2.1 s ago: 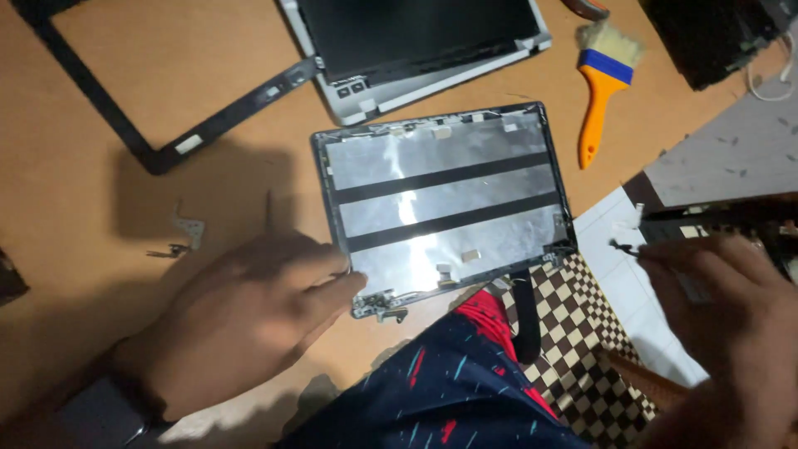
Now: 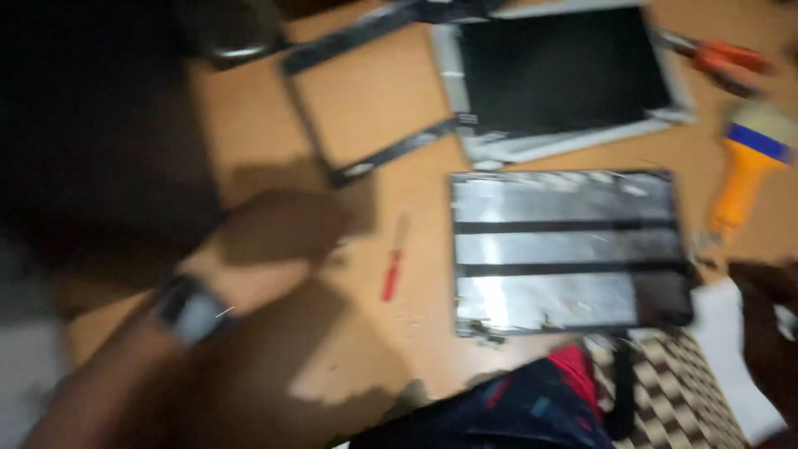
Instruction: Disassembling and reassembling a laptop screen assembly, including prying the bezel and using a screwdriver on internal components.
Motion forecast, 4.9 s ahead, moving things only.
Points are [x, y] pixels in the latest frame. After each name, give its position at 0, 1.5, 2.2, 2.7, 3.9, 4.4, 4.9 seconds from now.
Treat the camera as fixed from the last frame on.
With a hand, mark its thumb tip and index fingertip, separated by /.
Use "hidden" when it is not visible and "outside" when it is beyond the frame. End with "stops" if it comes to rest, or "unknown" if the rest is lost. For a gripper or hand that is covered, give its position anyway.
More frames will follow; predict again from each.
left hand: [340, 251]/[332, 249] [404, 320]/[432, 334] [449, 342]/[451, 352] [425, 343]/[449, 347] [433, 340]/[438, 355] [460, 357]/[447, 358] [464, 357]/[444, 359]
right hand: [766, 282]/[752, 266] [658, 298]/[647, 271] [500, 391]/[495, 374] [505, 392]/[498, 368] [498, 384]/[488, 357] [497, 385]/[487, 351] [477, 364]/[484, 344]

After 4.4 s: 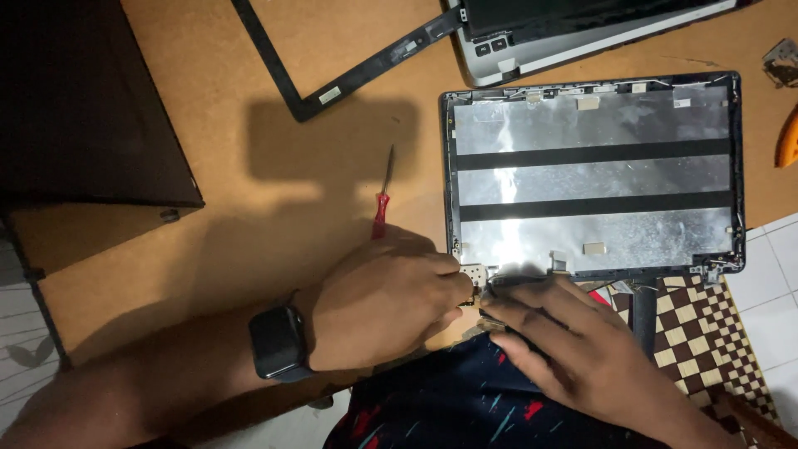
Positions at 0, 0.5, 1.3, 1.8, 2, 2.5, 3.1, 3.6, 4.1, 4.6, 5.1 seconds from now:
red precision screwdriver: [384, 197] [384, 197] [384, 197] [384, 197] [384, 197] [384, 197] [384, 197] [384, 197] [384, 197] [378, 200] [411, 207]
left hand: [456, 309]/[442, 309] [461, 309]/[438, 312] [416, 250]/[425, 276] [426, 264]/[428, 278] [423, 272]/[426, 284] [444, 292]/[441, 292] [443, 311]/[447, 323] [456, 312]/[460, 302] [414, 316]/[425, 309] [386, 204]/[353, 211] [387, 202]/[398, 197]
right hand: [497, 340]/[486, 304] [476, 317]/[484, 295] [473, 312]/[467, 294] [473, 316]/[464, 293] [476, 317]/[468, 295] [479, 322]/[473, 296] [489, 361]/[475, 335] [499, 353]/[499, 309] [497, 358]/[491, 292] [569, 325]/[543, 279] [572, 308]/[566, 269]

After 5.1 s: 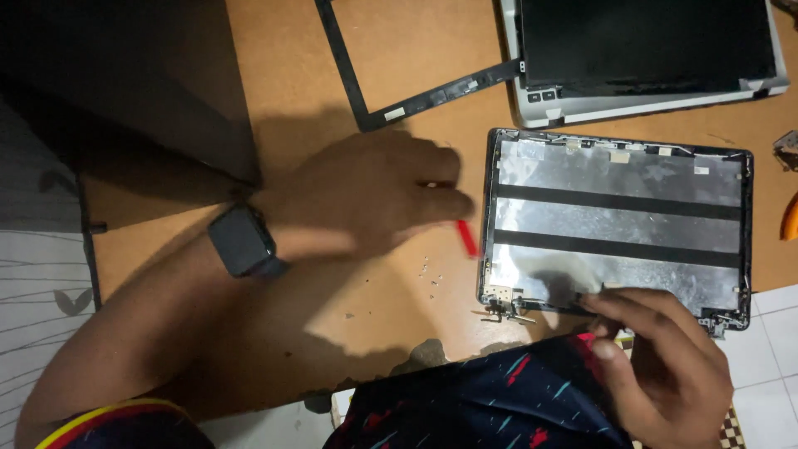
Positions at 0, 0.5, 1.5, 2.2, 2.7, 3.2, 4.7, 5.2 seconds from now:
red precision screwdriver: [459, 224] [543, 305] [579, 303] [585, 309] [579, 326] [584, 293] [519, 261] [518, 278]
tiny screw: hidden hidden [425, 266] [511, 279] [519, 279] [518, 265] hidden hidden
left hand: [455, 212]/[462, 210] [519, 268]/[503, 272] [427, 252]/[396, 263] [502, 281]/[510, 273] [508, 284]/[524, 268] [518, 276]/[536, 252] [492, 257]/[500, 264] [502, 272]/[507, 278]
right hand: [601, 334]/[596, 299] [519, 305]/[528, 289] [594, 322]/[604, 305] [603, 319]/[620, 304] [597, 342]/[596, 330] [600, 298]/[610, 285] [520, 273]/[525, 260] [512, 304]/[504, 246]

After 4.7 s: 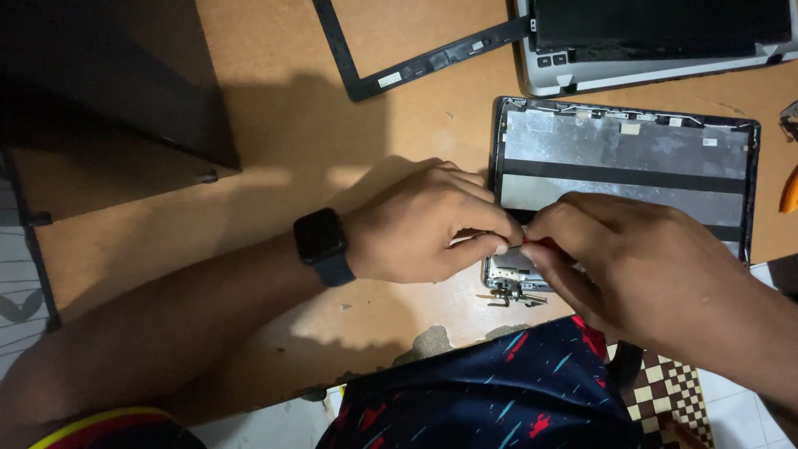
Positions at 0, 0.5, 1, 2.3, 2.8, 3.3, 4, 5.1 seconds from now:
red precision screwdriver: [526, 241] [523, 259] [523, 261] [518, 240] [503, 236] [535, 248] [586, 267] [632, 301]
tiny screw: hidden hidden hidden hidden hidden hidden [435, 237] [532, 270]
left hand: [507, 240]/[514, 246] [517, 256]/[522, 262] [526, 276]/[531, 274] [529, 261]/[512, 256] [484, 247]/[493, 246] [435, 247]/[418, 260] [432, 230]/[430, 239] [529, 256]/[527, 255]
right hand: [535, 256]/[539, 241] [526, 289]/[516, 226] [515, 314]/[560, 258] [576, 276]/[551, 264] [594, 259]/[512, 254] [589, 264]/[522, 255] [605, 283]/[598, 264] [646, 315]/[650, 289]

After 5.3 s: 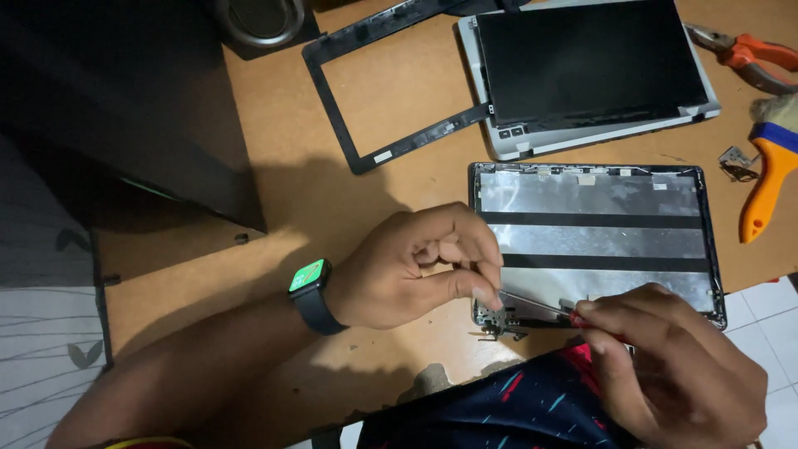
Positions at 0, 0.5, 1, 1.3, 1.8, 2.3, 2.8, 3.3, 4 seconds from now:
red precision screwdriver: [574, 318] [568, 317] [565, 310] [554, 294] [535, 292] [520, 296] [514, 313] [515, 311] [512, 296]
left hand: [492, 293]/[495, 265] [499, 285]/[496, 269] [497, 281]/[508, 285] [501, 292]/[511, 282] [486, 279]/[498, 280] [488, 288]/[490, 291] [502, 310]/[503, 312] [500, 305]/[505, 309] [491, 284]/[528, 266]
right hand: [587, 331]/[590, 306] [571, 332]/[576, 307] [568, 320]/[588, 304] [555, 309]/[561, 269] [534, 310]/[529, 259] [520, 312]/[506, 268] [511, 352]/[522, 306] [513, 360]/[532, 306] [558, 346]/[535, 333]

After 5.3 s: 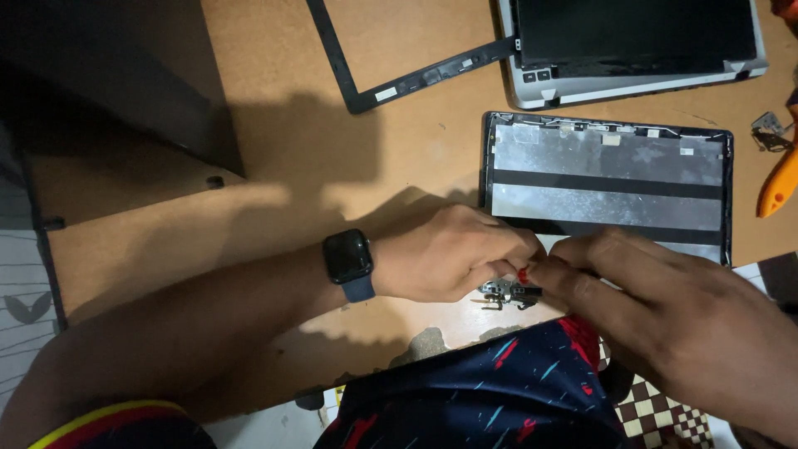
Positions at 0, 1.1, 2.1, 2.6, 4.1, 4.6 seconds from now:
red precision screwdriver: [524, 274] [530, 292] [560, 289] [577, 287] [591, 280] hidden
tiny screw: hidden hidden hidden [449, 269] [524, 252] hidden
left hand: [500, 259]/[522, 267] [518, 291]/[519, 297] [432, 249]/[437, 257] [443, 258]/[424, 273] [519, 253]/[529, 246] [511, 274]/[527, 278]
right hand: [575, 311]/[532, 262] [532, 356]/[554, 288] [546, 316]/[544, 293] [587, 315]/[590, 285] [594, 298]/[608, 281] [541, 299]/[535, 274]

